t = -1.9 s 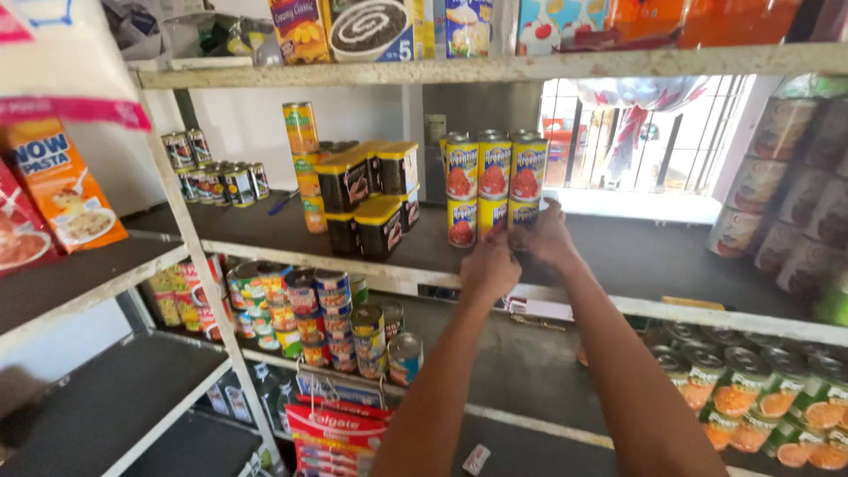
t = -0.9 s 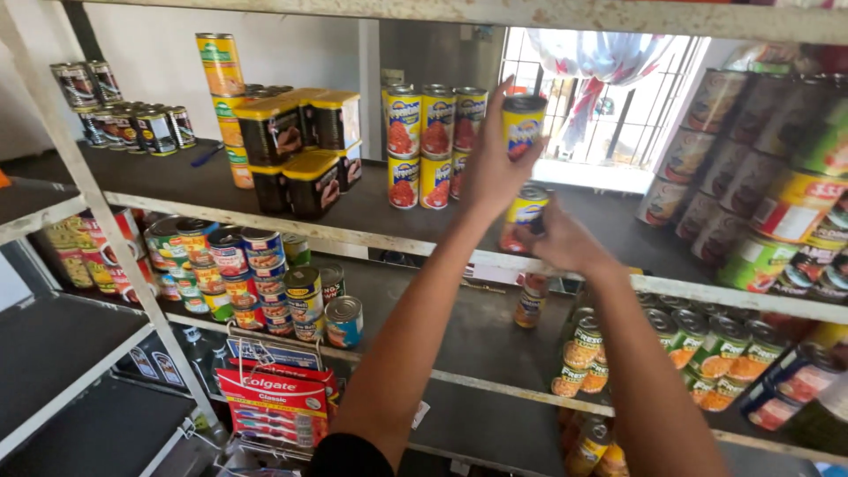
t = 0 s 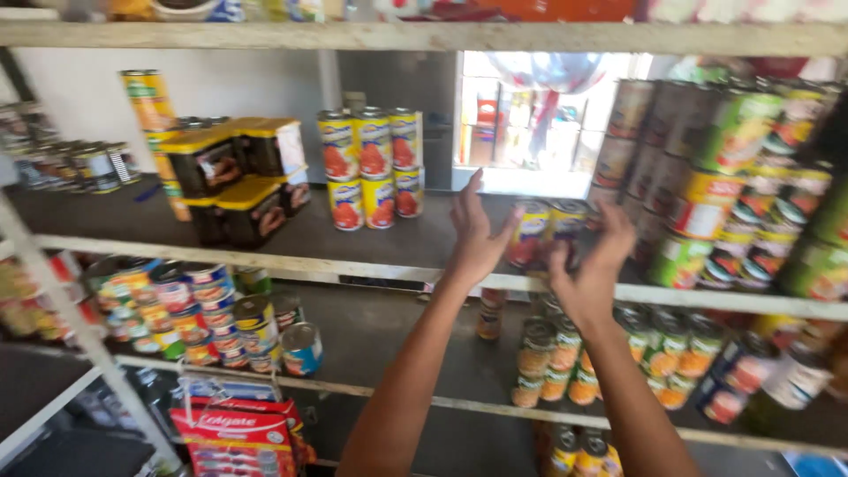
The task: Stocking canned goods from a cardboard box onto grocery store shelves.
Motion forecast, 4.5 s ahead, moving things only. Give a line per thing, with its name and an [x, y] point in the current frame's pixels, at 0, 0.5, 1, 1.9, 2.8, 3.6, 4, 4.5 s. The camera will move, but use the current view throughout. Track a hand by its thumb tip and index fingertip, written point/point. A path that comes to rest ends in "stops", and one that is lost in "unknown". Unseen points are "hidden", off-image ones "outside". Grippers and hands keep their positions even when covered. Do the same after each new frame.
yellow Argentina can: [339, 146] [340, 152] [331, 140] [475, 227] hidden [482, 239] [482, 239] hidden
yellow Argentina can: [374, 144] [374, 144] [380, 143] [517, 221] [551, 238] stops
yellow Argentina can: hidden hidden hidden [332, 144] [332, 144] [316, 138] [327, 168] [424, 239]
yellow Argentina can: hidden hidden hidden [368, 142] [368, 142] [334, 139] [368, 191] [441, 249]
left hand: [523, 213]/[475, 169] [364, 186]/[312, 158] [348, 156]/[314, 133] [481, 248]/[473, 200] [435, 221]/[386, 167] [340, 153]/[318, 115] [367, 192]/[340, 140] [456, 256]/[431, 206]
right hand: [561, 243]/[603, 202] [392, 179]/[416, 149] [363, 159]/[392, 134] [489, 250]/[495, 202] [458, 227]/[463, 170] [353, 148]/[353, 125] [403, 186]/[416, 168] [472, 240]/[483, 225]

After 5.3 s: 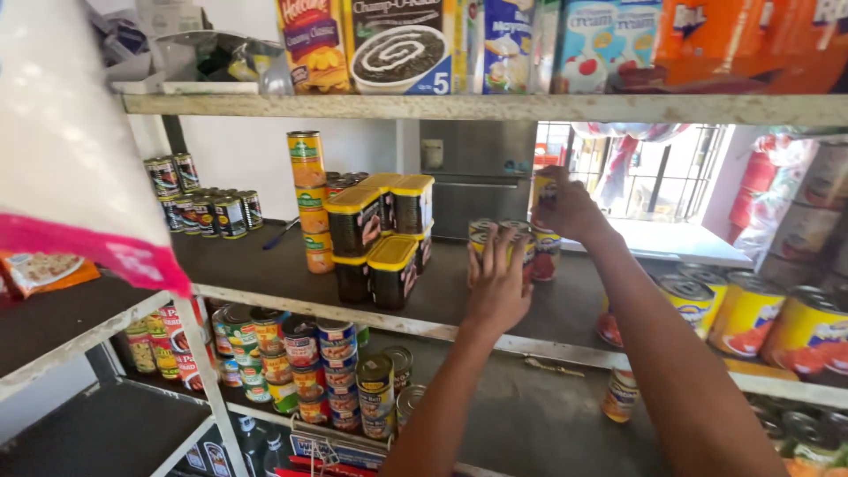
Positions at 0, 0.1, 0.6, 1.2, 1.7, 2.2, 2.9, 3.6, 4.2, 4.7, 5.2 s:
yellow Argentina can: [546, 199] [546, 203] [619, 256] hidden hidden hidden hidden hidden hidden hidden hidden
yellow Argentina can: [481, 254] [481, 254] [481, 254] [483, 261] [536, 289] [569, 301] stops
yellow Argentina can: [518, 256] [518, 256] [518, 256] [518, 256] [579, 291] [592, 292] [592, 292] hidden hidden hidden hidden
yellow Argentina can: [545, 254] [545, 254] [545, 254] [545, 254] [545, 254] [542, 249] [551, 207] [596, 276] hidden hidden hidden
yellow Argentina can: [512, 241] [512, 241] [512, 241] [512, 241] [512, 241] [512, 241] [505, 261] [542, 299] [531, 305] stops
yellow Argentina can: [483, 243] [483, 243] [483, 243] [483, 243] [483, 243] [483, 243] [477, 267] [496, 289] [486, 288] [544, 327] outside
left hand: [531, 284]/[524, 235] [531, 283]/[523, 232] [529, 285]/[521, 240] [505, 277]/[491, 231] [549, 281]/[525, 244] [507, 240]/[494, 205] [524, 254]/[503, 227] [568, 291]/[539, 256] [514, 287]/[474, 231] [543, 296]/[531, 257] outside
right hand: [537, 216]/[544, 171] [542, 204]/[546, 173] [623, 254]/[634, 230] [543, 260]/[538, 235] [593, 273]/[593, 267] [547, 237]/[545, 216] [551, 189]/[565, 170] [583, 296]/[591, 278] [550, 311]/[554, 271] [605, 358]/[615, 294] outside

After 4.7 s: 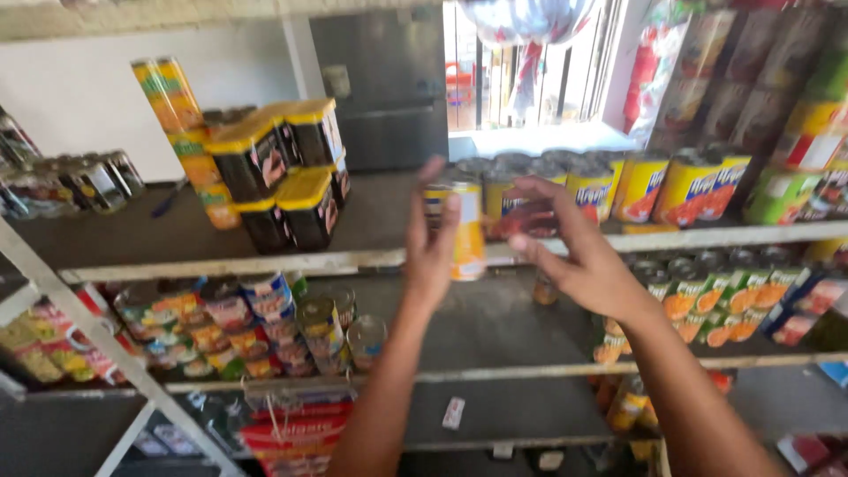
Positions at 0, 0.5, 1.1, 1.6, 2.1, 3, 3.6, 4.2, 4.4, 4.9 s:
yellow Argentina can: [454, 228] [617, 404] outside outside outside outside outside outside stops
left hand: [452, 200]/[437, 164] [615, 381]/[600, 341] outside outside outside outside outside outside outside [806, 346]/[801, 317]
right hand: [514, 246]/[517, 185] [628, 400]/[616, 360] outside outside outside outside outside outside outside [827, 351]/[828, 325]

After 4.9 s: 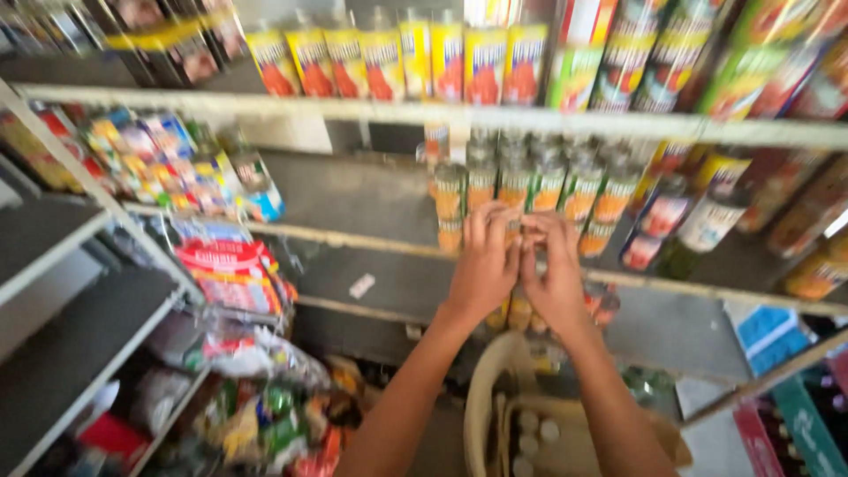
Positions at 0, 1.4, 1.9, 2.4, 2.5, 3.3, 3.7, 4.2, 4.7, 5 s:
yellow Argentina can: [485, 66] [545, 270] [592, 450] [557, 444] [551, 440] [541, 435] stops
yellow Argentina can: [525, 64] [525, 64] [525, 64] [525, 64] [525, 64] [525, 64] [525, 64] [525, 64] [496, 65] [468, 73]
left hand: [518, 238]/[514, 209] [506, 265]/[533, 265] [564, 456]/[554, 452] [549, 455]/[532, 429] [545, 468]/[528, 432] [525, 454]/[516, 418] [519, 389]/[504, 354] [487, 224]/[477, 167] [498, 142]/[479, 92] [510, 142]/[460, 76]
right hand: [529, 244]/[527, 217] [553, 292]/[577, 267] [591, 448]/[591, 432] [562, 444]/[563, 443] [552, 436]/[554, 439] [544, 445]/[553, 423] [523, 389]/[525, 369] [498, 220]/[499, 189] [495, 69]/[506, 37] [492, 81]/[495, 57]

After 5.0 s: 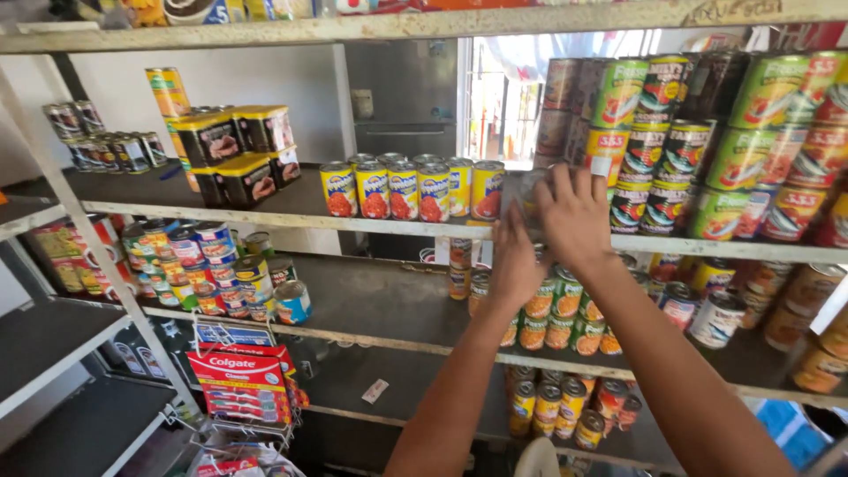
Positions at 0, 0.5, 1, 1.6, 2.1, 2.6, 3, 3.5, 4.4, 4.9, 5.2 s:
yellow Argentina can: [523, 199] [604, 316] outside outside outside stops
yellow Argentina can: [486, 191] [486, 191] [486, 191] [486, 191] [486, 191] [486, 191] [486, 191] [488, 182] [544, 238] [592, 463] outside
left hand: [555, 251]/[512, 200] [606, 347]/[585, 287] outside outside outside outside/[557, 460] [522, 339]/[525, 305] [509, 261]/[477, 207] [485, 260]/[477, 206] [564, 442]/[581, 451] outside
right hand: [545, 206]/[546, 189] [601, 338]/[619, 282] outside outside outside outside/[570, 463] [534, 339]/[529, 313] [482, 203]/[506, 146] [511, 244]/[559, 219] [593, 461]/[604, 428] outside

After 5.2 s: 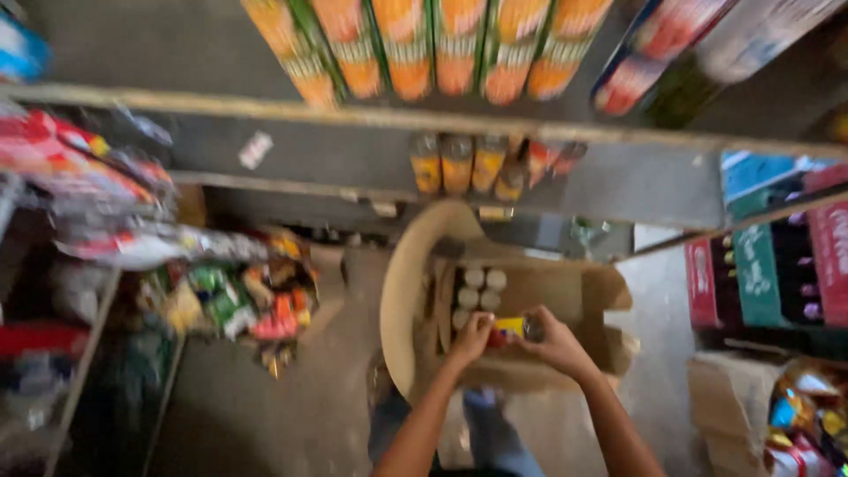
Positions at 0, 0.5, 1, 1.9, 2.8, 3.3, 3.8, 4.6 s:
yellow Argentina can: hidden hidden hidden hidden outside [369, 55] [549, 307] [535, 344]
left hand: [494, 313]/[496, 313] [503, 355]/[487, 338] [502, 353]/[485, 341] [386, 240]/[387, 188] outside [217, 56]/outside [519, 290]/[530, 290] [531, 348]/[519, 341]
right hand: [513, 341]/[526, 314] [505, 342]/[518, 325] [519, 350]/[514, 338] [409, 234]/[405, 194] unknown

